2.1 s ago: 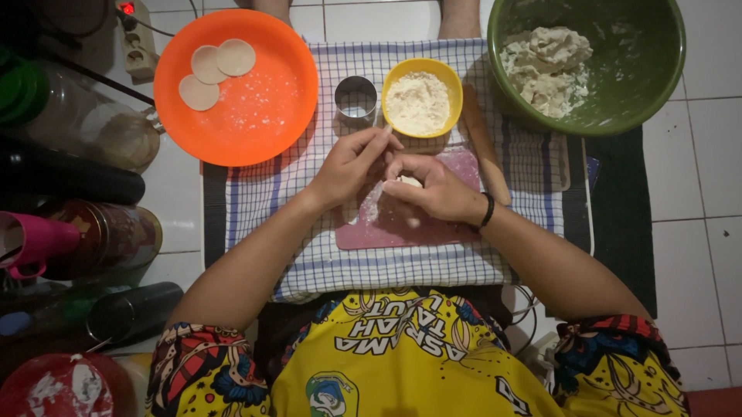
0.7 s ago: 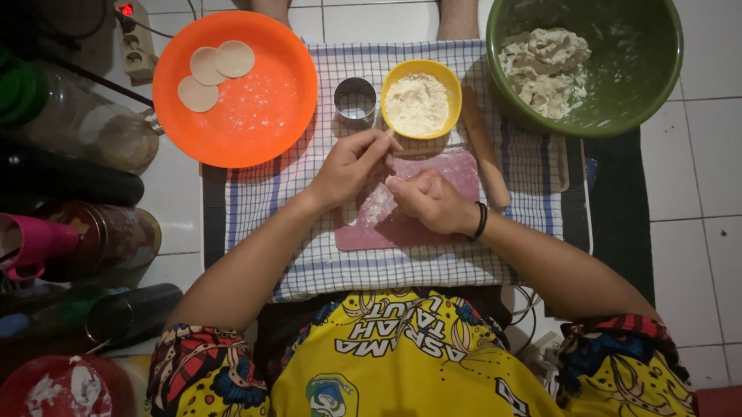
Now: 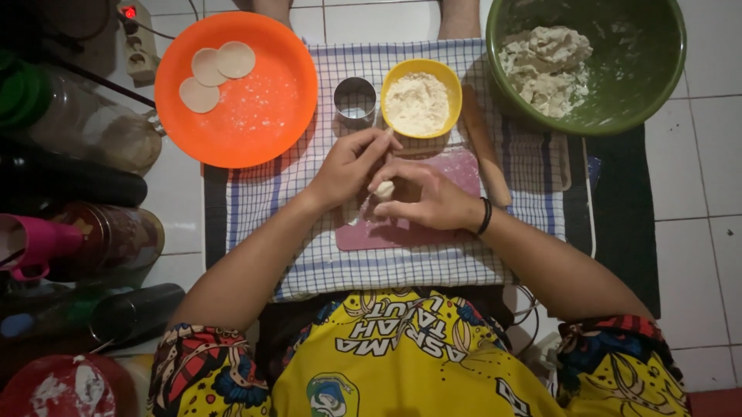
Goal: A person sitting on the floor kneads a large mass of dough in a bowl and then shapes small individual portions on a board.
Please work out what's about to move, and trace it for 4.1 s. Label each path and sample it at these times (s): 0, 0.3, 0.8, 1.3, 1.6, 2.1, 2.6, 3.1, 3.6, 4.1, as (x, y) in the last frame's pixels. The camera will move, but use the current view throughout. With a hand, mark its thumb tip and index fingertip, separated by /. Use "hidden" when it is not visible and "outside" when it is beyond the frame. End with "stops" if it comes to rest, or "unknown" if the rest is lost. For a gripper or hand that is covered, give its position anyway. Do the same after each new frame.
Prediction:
small piece of white dough: (385, 190) (388, 191) (385, 190) (385, 187) (381, 194) (385, 179) (394, 180) (393, 179) (399, 174) (398, 171)
left hand: (385, 137)/(400, 149) (387, 137)/(401, 151) (386, 137)/(401, 150) (387, 137)/(401, 152) (381, 135)/(396, 149) (387, 137)/(400, 149) (394, 138)/(390, 166) (393, 140)/(387, 167) (391, 138)/(388, 164) (393, 141)/(396, 157)
right hand: (379, 214)/(372, 191) (377, 210)/(372, 193) (379, 205)/(365, 184) (380, 196)/(368, 195) (384, 218)/(363, 189) (390, 190)/(372, 163) (395, 187)/(379, 175) (389, 184)/(371, 177) (393, 182)/(382, 183) (397, 174)/(379, 178)

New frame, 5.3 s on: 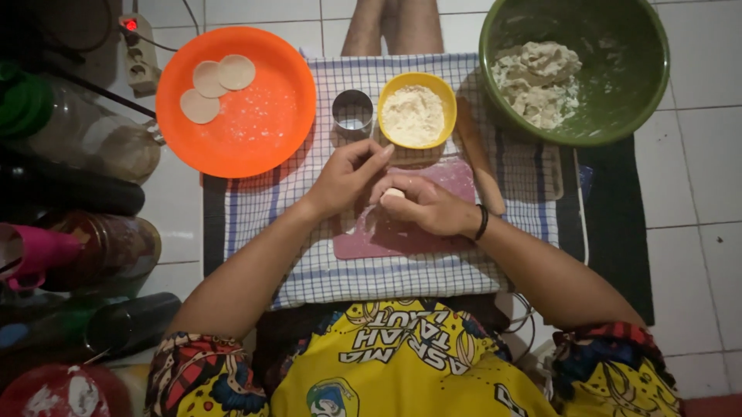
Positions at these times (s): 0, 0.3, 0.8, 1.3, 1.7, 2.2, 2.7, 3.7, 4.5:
right hand: (388, 193)/(376, 206) (383, 204)/(367, 195) (380, 200)/(366, 204) (385, 199)/(364, 197) (381, 206)/(362, 211) (381, 201)/(369, 202) (381, 201)/(364, 199) (380, 206)/(410, 227) (377, 200)/(361, 194)

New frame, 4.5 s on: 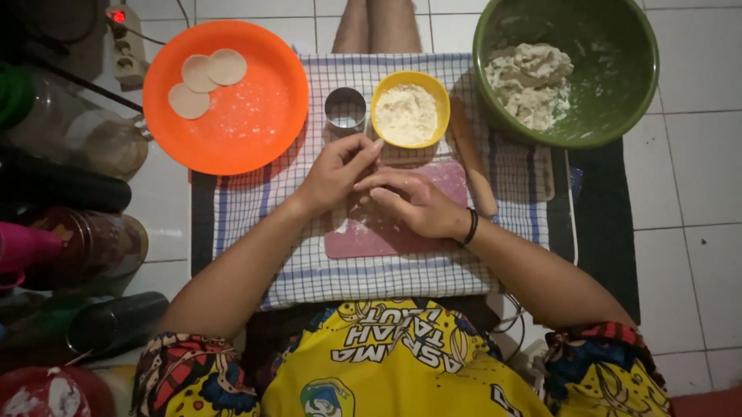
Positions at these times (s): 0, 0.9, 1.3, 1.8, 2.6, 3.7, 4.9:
small piece of white dough: hidden (380, 201) (375, 197) hidden hidden (378, 192) (389, 214)
right hand: (376, 196)/(359, 190) (371, 212)/(361, 195) (374, 201)/(360, 198) (377, 196)/(361, 198) (384, 194)/(404, 221) (374, 207)/(362, 186) (373, 221)/(374, 222)

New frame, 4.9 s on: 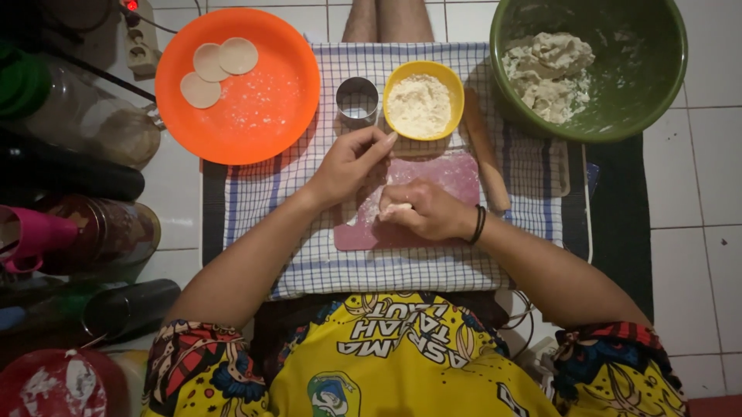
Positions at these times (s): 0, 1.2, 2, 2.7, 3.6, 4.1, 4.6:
small piece of white dough: (398, 208) (395, 205) (393, 203) (388, 202) (385, 199) (386, 203) (396, 204)
right hand: (381, 216)/(382, 217) (379, 212)/(381, 213) (392, 197)/(396, 221) (377, 209)/(370, 203) (391, 194)/(384, 212) (375, 215)/(364, 202) (384, 204)/(393, 222)

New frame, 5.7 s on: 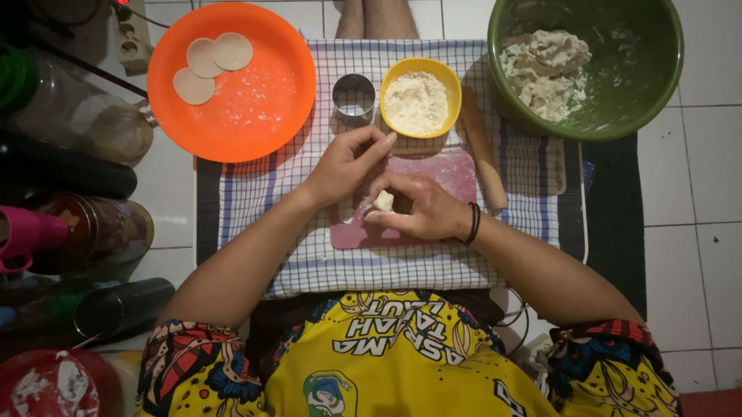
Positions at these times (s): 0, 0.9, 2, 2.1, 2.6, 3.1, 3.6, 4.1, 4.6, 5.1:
small piece of white dough: (384, 202) (388, 199) (391, 200) (391, 202) (391, 205) (389, 215) (380, 199) (381, 208) (396, 211) (392, 204)
right hand: (368, 220)/(367, 201) (379, 203)/(390, 217) (371, 215)/(369, 203) (370, 219)/(371, 208) (369, 229)/(378, 213) (376, 216)/(392, 223) (378, 206)/(377, 208) (368, 227)/(364, 205) (376, 220)/(383, 217) (378, 206)/(376, 213)

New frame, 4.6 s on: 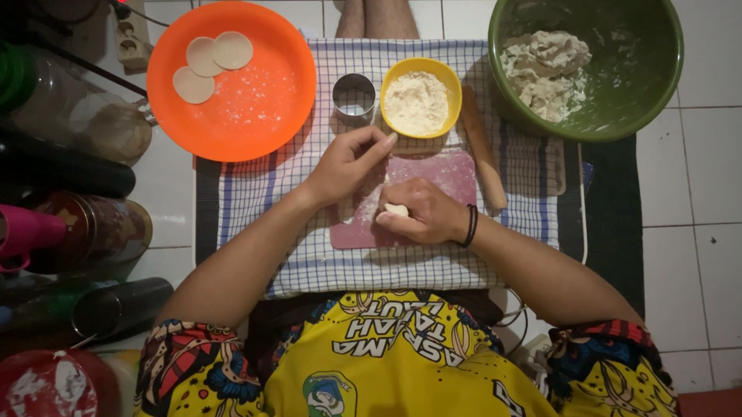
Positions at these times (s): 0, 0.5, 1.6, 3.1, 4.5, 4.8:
right hand: (376, 219)/(384, 216) (379, 206)/(376, 212) (369, 221)/(375, 217) (367, 229)/(365, 208) (372, 214)/(384, 223) (371, 217)/(381, 223)

